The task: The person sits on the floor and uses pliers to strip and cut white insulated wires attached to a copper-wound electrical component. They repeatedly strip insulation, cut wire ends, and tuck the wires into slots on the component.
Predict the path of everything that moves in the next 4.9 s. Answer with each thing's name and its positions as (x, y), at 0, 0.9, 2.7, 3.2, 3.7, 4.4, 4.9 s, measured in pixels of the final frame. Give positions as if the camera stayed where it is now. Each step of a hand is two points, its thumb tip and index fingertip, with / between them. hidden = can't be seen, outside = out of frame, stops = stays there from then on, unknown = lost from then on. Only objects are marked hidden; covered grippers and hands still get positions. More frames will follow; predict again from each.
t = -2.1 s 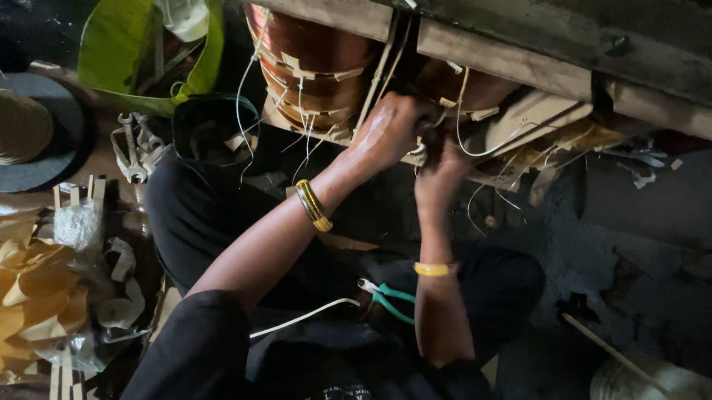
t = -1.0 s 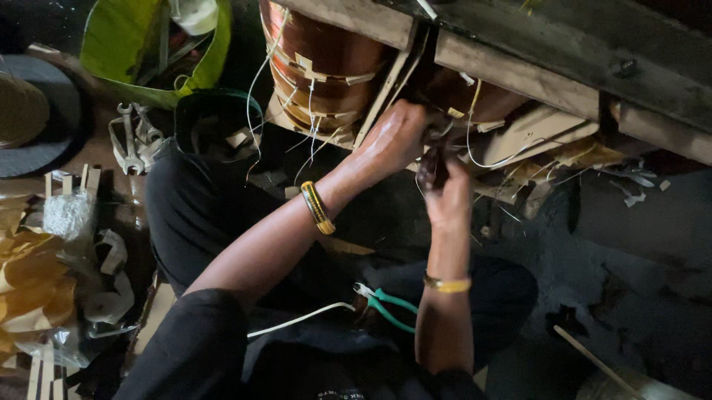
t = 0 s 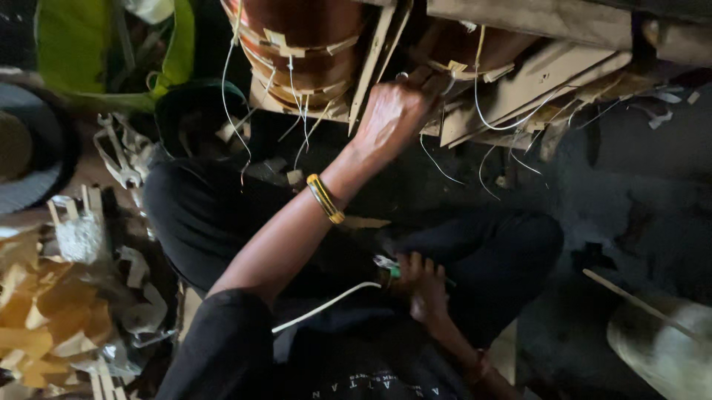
green-handled cutting pliers: (396, 269) (421, 143) (407, 265) stops
short white insulating sleeve: hidden hidden hidden outside (210, 42) (331, 128) hidden
left hand: (435, 107)/(430, 98) (431, 104)/(432, 87) outside outside (247, 74)/(262, 75) (314, 92)/(319, 91) unknown
right hand: (402, 285)/(402, 261) (410, 149)/(405, 149) (425, 202)/(434, 183) (287, 0)/outside (335, 163)/(334, 141) (337, 126)/(334, 115) (269, 86)/(268, 77)

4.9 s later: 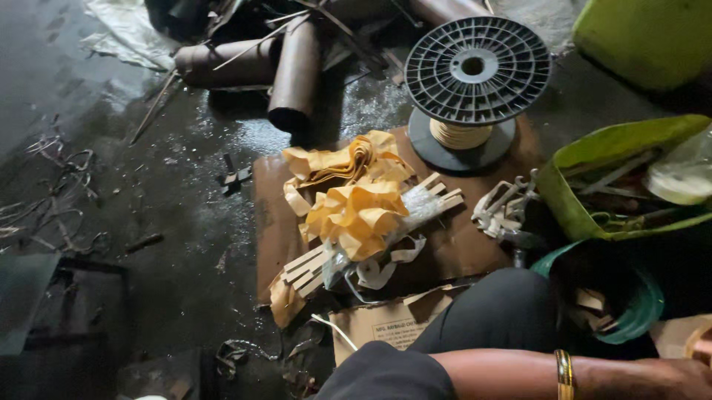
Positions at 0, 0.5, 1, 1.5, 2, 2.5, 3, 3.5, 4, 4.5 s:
right hand: (691, 343)/(700, 337) (697, 351)/(706, 347) (702, 371)/(711, 368) outside outside outside outside outside outside outside

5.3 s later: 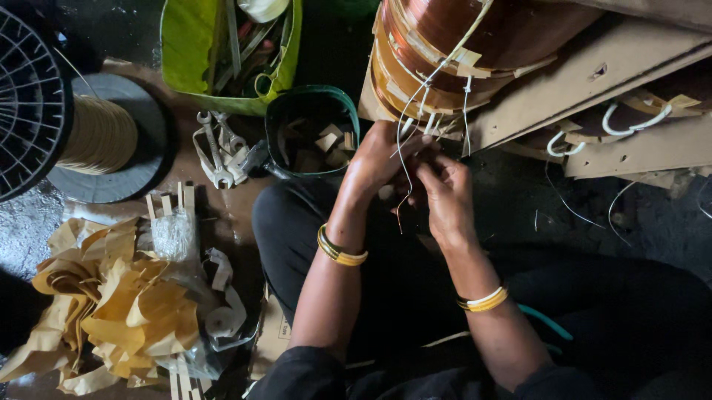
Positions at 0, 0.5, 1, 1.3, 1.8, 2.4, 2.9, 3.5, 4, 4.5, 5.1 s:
short white insulating sleeve: (406, 127) (406, 127) (412, 129) (430, 154) (442, 210) (444, 208) (446, 192) (445, 167) (451, 167) (458, 163) (471, 156)
left hand: (429, 135)/(427, 144) (435, 132)/(423, 143) (402, 110)/(404, 115) (418, 136)/(419, 122) (437, 126)/(442, 131) (442, 131)/(447, 135) (440, 135)/(445, 131) (442, 132)/(448, 133) (451, 128)/(446, 132) (446, 133)/(446, 135) (452, 130)/(457, 141)
right hand: (417, 163)/(411, 162) (413, 164)/(407, 162) (422, 170)/(415, 156) (418, 162)/(413, 155) (442, 195)/(433, 194) (441, 199)/(434, 192) (445, 175)/(437, 177) (447, 148)/(442, 142) (438, 156)/(439, 151) (444, 154)/(439, 156) (458, 153)/(446, 159)

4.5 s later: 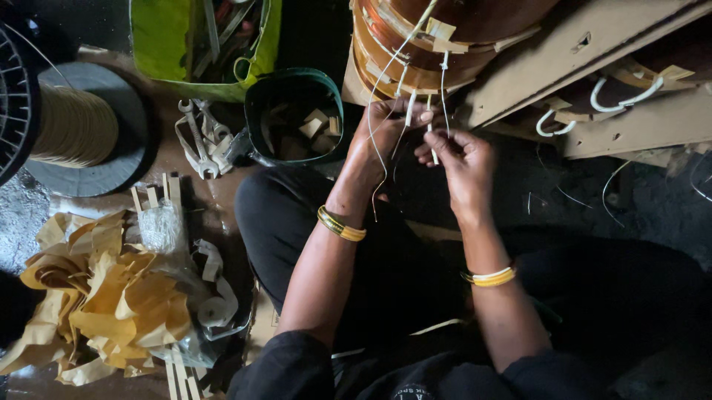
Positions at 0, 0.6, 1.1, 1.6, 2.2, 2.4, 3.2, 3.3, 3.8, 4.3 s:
short white insulating sleeve: (411, 108) (413, 109) (408, 108) (402, 109) (433, 110) (425, 113) (418, 106) stops
short white insulating sleeve: (432, 142) (441, 134) (429, 114) (421, 120) (436, 112) hidden hidden hidden (427, 118) hidden
left hand: (429, 112)/(431, 114) (436, 109)/(442, 121) (432, 119)/(438, 137) (414, 105)/(413, 111) (393, 130)/(412, 120) (390, 128)/(406, 120) (401, 119)/(412, 106) (402, 118)/(414, 99) (399, 126)/(415, 110) (399, 121)/(411, 103)
right hand: (428, 135)/(424, 137) (443, 133)/(431, 140) (432, 138)/(423, 151) (424, 134)/(422, 124) (419, 129)/(417, 130) (411, 134)/(411, 127) (403, 128)/(399, 123) (405, 129)/(400, 123) (412, 128)/(403, 127) (413, 129)/(413, 124)

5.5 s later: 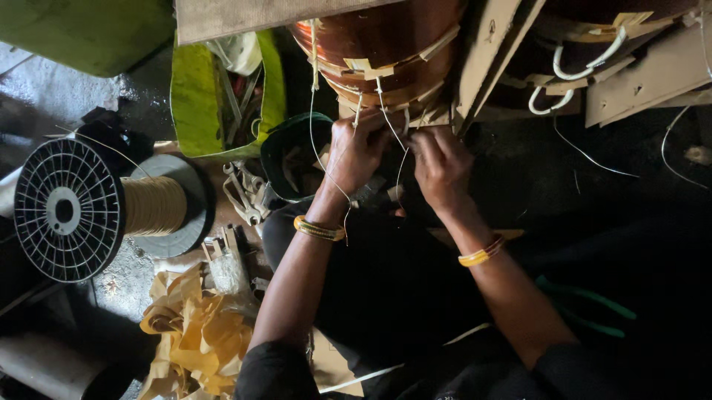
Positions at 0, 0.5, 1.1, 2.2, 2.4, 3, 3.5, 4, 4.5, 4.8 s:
right hand: (414, 140)/(416, 136) (418, 146)/(421, 130) (421, 146)/(422, 131) (425, 140)/(431, 143) (416, 147)/(419, 136) (423, 148)/(422, 133) (429, 132)/(433, 130) (416, 143)/(417, 133) (423, 145)/(421, 132) (415, 138)/(421, 128)

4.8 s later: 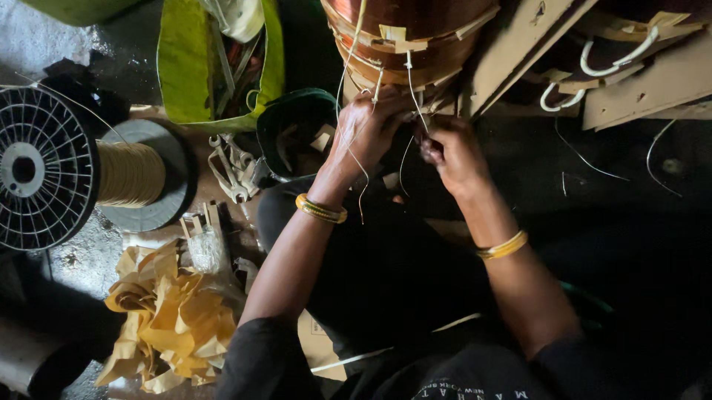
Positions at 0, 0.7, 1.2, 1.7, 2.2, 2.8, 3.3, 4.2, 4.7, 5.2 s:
green-handled cutting pliers: (578, 298) (523, 274) (428, 170) (421, 159) (457, 216) (518, 258) (575, 279) (540, 227) (536, 224) (535, 230)
long white insulating sleeve: (388, 350) (388, 350) (388, 350) (388, 350) (388, 350) (388, 350) (388, 350) (465, 239) (472, 249) (475, 248)
left hand: (405, 116)/(414, 100) (423, 120)/(417, 106) (423, 119)/(419, 103) (424, 121)/(421, 107) (417, 126)/(417, 99) (410, 127)/(432, 98) (408, 238)/(402, 222) (512, 183)/(519, 170) (518, 209)/(541, 182) (522, 222)/(546, 201)
right hand: (422, 124)/(427, 114) (543, 293)/(551, 263) (424, 183)/(417, 174) (418, 169)/(415, 155) (455, 221)/(453, 226) (520, 273)/(524, 272) (559, 289)/(565, 290) (522, 243)/(511, 229) (523, 234)/(529, 229) (530, 241)/(520, 226)

